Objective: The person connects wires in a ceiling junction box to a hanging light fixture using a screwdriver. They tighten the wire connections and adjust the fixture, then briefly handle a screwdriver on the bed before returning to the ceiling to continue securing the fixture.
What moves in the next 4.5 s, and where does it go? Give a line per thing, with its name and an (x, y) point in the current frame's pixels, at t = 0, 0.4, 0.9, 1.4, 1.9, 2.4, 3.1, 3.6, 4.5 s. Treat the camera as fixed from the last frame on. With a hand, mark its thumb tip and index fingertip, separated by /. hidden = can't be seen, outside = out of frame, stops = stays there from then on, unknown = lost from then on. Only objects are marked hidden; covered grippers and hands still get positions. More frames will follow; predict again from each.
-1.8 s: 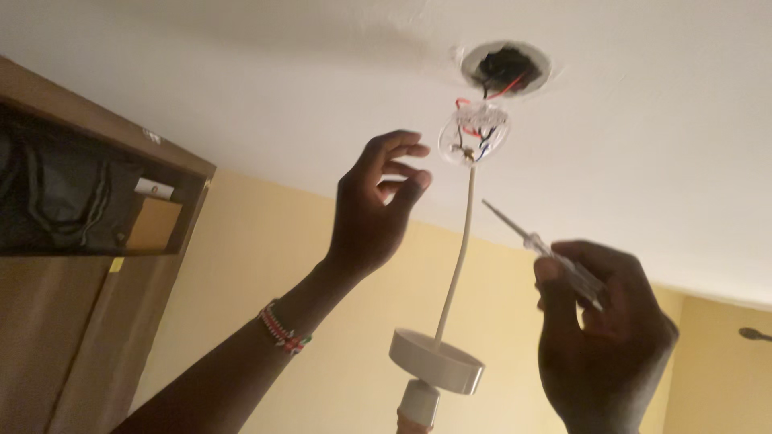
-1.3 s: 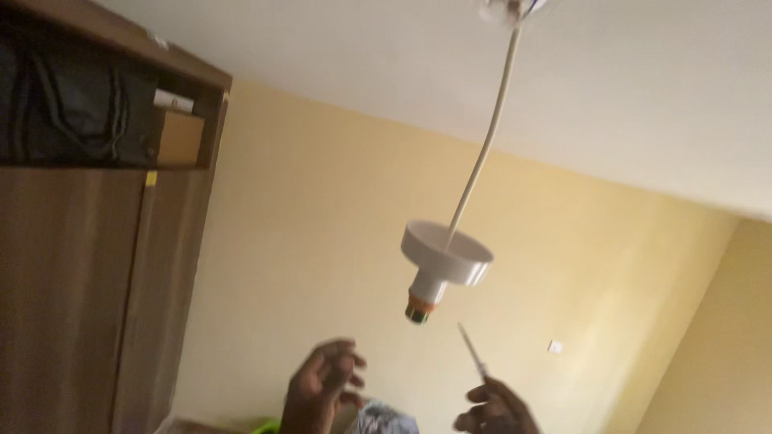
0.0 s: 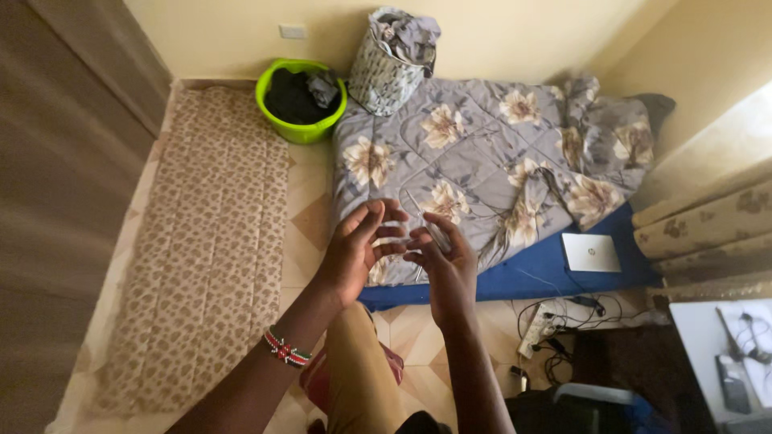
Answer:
small clear tester screwdriver: (416, 240) (334, 328) (403, 286) (454, 262) (425, 281) (422, 274) (419, 279) (419, 279) hidden
long screwdriver with black and red handle: hidden hidden (417, 264) (417, 264) (417, 264) (413, 274) (409, 278) (404, 281) (366, 307)
left hand: (375, 205)/(396, 207) (351, 259)/(371, 260) (371, 277)/(381, 283) (415, 277)/(416, 280) (408, 289)/(406, 290) (408, 285)/(404, 282) (400, 288)/(398, 280) (398, 290)/(396, 286) (382, 302)/(380, 297)
right hand: (424, 235)/(426, 215) (392, 288)/(399, 266) (409, 302)/(415, 285) (437, 287)/(433, 292) (414, 293)/(414, 298) (419, 287)/(418, 283) (417, 287)/(418, 287) (422, 286)/(418, 285) (389, 299)/(384, 298)

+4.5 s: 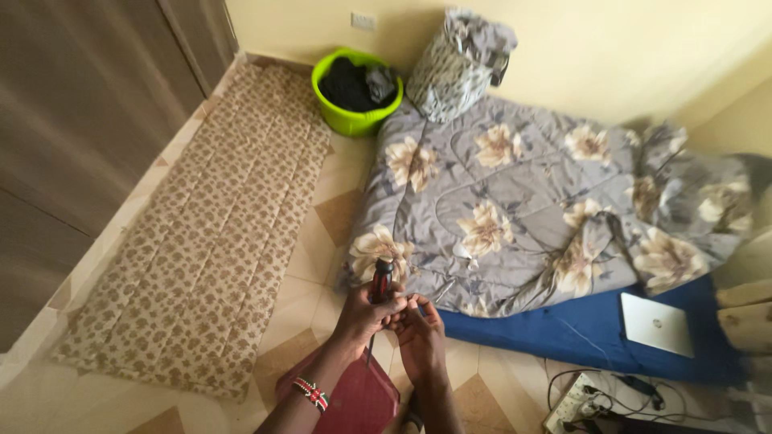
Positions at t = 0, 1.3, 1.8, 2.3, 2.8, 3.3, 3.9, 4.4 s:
long screwdriver with black and red handle: (379, 295) hidden (503, 71) outside outside outside hidden hidden
right hand: (414, 302)/(406, 298) (500, 124)/(499, 108) (519, 85)/(512, 79) outside outside outside unknown

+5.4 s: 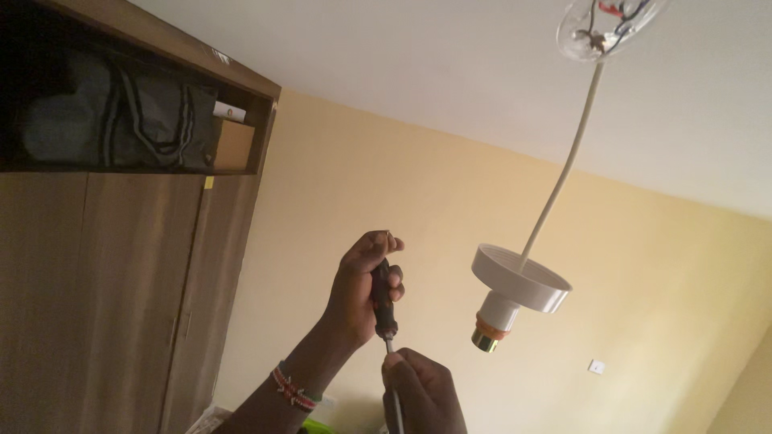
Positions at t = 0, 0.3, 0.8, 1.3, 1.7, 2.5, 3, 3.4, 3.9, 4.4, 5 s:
pendant light fixture with clear terminal base: (607, 24) (607, 24) (607, 24) (607, 24) (607, 24) (607, 24) (607, 24) (607, 24) (607, 24) (607, 24) outside
long screwdriver with black and red handle: (386, 318) (381, 313) (360, 316) (334, 320) (341, 321) (335, 327) (347, 332) (372, 327) (414, 323) (500, 160) (532, 105)
small metal screw: (388, 233) (382, 235) (356, 246) (319, 273) (323, 265) (312, 276) (321, 284) hidden hidden hidden hidden
left hand: (386, 238)/(393, 247) (379, 242)/(384, 245) (350, 257)/(354, 253) (319, 273)/(324, 280) (324, 268)/(327, 273) (313, 279)/(317, 282) (322, 288)/(327, 290) (342, 304)/(353, 320) (394, 273)/(406, 290) (487, 113)/(497, 130) (521, 51)/(521, 58)
right hand: (394, 356)/(391, 387) (396, 383)/(395, 415) (385, 414)/(383, 430) (375, 363)/(382, 365) (367, 364)/(375, 367) (351, 356)/(364, 341) (360, 338)/(354, 339) (392, 306)/(381, 318) (490, 297)/(488, 280) (593, 133)/(587, 117) (578, 77)/(584, 68)

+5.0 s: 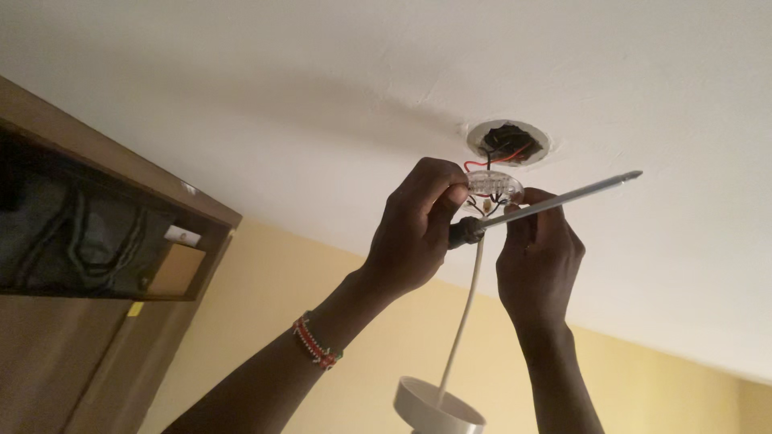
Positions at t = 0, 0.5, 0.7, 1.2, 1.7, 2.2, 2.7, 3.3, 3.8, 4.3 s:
pendant light fixture with clear terminal base: (492, 193) (469, 184) (468, 189) (465, 197) (462, 192) (471, 178) (480, 172) (473, 179) (485, 180) (490, 181)
long screwdriver with black and red handle: (470, 229) (451, 208) (448, 208) (434, 202) (442, 232) (435, 195) (441, 200) (458, 249) (473, 244) (469, 219)
small metal screw: hidden hidden hidden hidden (507, 231) (489, 195) (482, 180) (489, 189) (509, 166) hidden
left hand: (459, 186)/(460, 189) (437, 165)/(446, 178) (433, 168)/(444, 183) (423, 168)/(435, 182) (433, 186)/(442, 200) (421, 155)/(436, 177) (427, 158)/(442, 177) (448, 197)/(455, 192) (462, 194)/(465, 193) (462, 173)/(472, 178)
right hand: (512, 204)/(516, 197) (521, 246)/(513, 203) (522, 245)/(523, 227) (528, 249)/(518, 231) (509, 247)/(515, 236) (493, 213)/(498, 207) (482, 192)/(490, 191) (489, 195)/(496, 187) (503, 187)/(517, 180) (508, 180)/(520, 168)

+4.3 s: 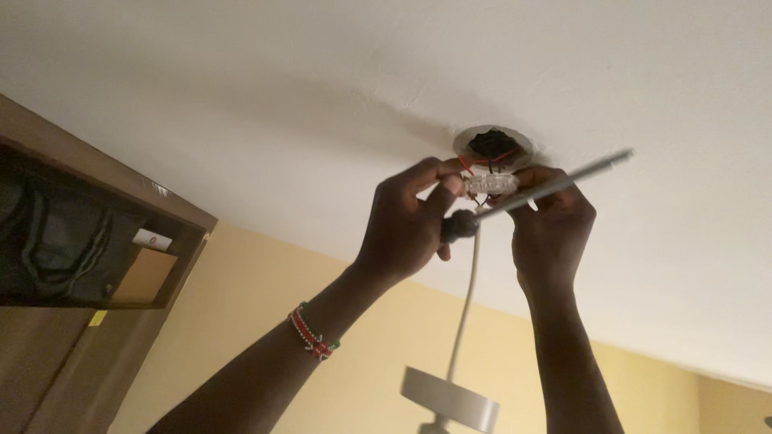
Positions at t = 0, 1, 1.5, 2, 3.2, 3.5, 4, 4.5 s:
pendant light fixture with clear terminal base: (490, 186) (486, 180) (489, 179) (489, 179) (501, 164) (501, 158) (505, 156) (505, 153)
long screwdriver with black and red handle: (463, 224) (464, 228) (465, 224) (467, 224) (468, 217) (455, 207) (461, 200) (463, 200)
left hand: (459, 178)/(468, 184) (458, 185)/(458, 180) (459, 182)/(458, 180) (458, 183)/(457, 184) (473, 186)/(478, 175) (461, 181)/(472, 173) (464, 168)/(480, 161) (459, 164)/(475, 159)
right hand: (502, 188)/(514, 177) (507, 179)/(510, 172) (508, 181)/(511, 173) (510, 178)/(514, 175) (510, 172)/(512, 175) (513, 166)/(516, 170) (515, 166)/(513, 172) (515, 188)/(520, 181)

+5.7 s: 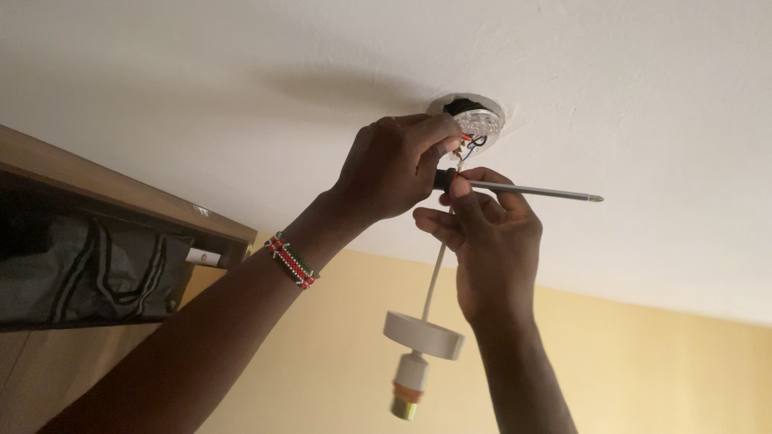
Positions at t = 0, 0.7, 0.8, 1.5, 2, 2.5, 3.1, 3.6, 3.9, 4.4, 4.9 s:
long screwdriver with black and red handle: (451, 181) (714, 306) (609, 308) (513, 269) (520, 261) (518, 252) (518, 251) (508, 253) (504, 254) (504, 254) (493, 253)
left hand: (451, 143)/(452, 138) (449, 137)/(456, 131) (447, 137)/(453, 133) (449, 141)/(454, 132) (443, 138)/(451, 131) (442, 142)/(449, 136) (441, 142)/(450, 137) (444, 147)/(449, 141) (444, 149)/(451, 144) (440, 156)/(450, 149) (438, 160)/(451, 150)
right hand: (461, 180)/(457, 176) (657, 247)/(676, 237) (584, 258)/(614, 240) (504, 284)/(523, 251) (519, 296)/(542, 272) (518, 289)/(538, 265) (518, 286)/(538, 259) (509, 277)/(529, 277) (489, 294)/(523, 282) (531, 277)/(493, 274) (504, 273)/(490, 260)

